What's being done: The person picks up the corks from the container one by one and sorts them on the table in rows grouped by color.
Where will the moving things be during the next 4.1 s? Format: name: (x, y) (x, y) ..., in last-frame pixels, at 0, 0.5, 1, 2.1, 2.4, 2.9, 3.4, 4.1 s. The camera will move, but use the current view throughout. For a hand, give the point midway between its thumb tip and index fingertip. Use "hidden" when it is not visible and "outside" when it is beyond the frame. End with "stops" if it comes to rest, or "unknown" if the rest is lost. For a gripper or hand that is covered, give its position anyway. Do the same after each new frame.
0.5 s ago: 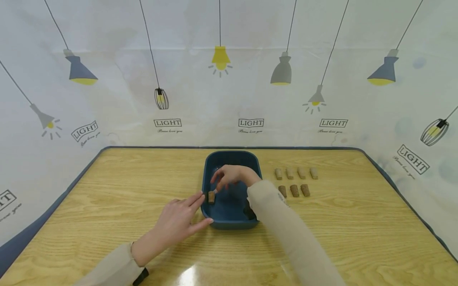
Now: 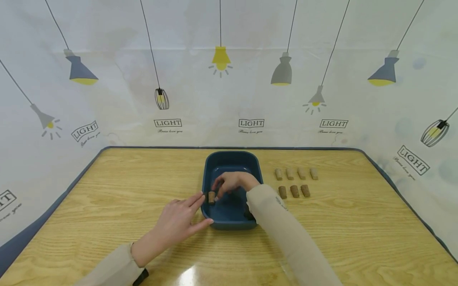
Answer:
dark brown cork: (212, 197) (212, 196) (212, 194) (228, 177) (237, 175) (253, 172) (274, 172) (301, 182)
right hand: (215, 193) (214, 196) (214, 194) (228, 177) (237, 174) (252, 172) (272, 172) (297, 180)

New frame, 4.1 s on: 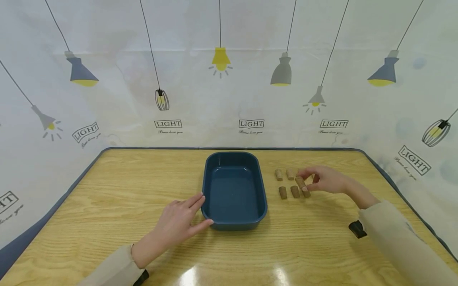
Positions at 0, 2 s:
dark brown cork: (301, 183) (319, 190)
right hand: (297, 180) (315, 187)

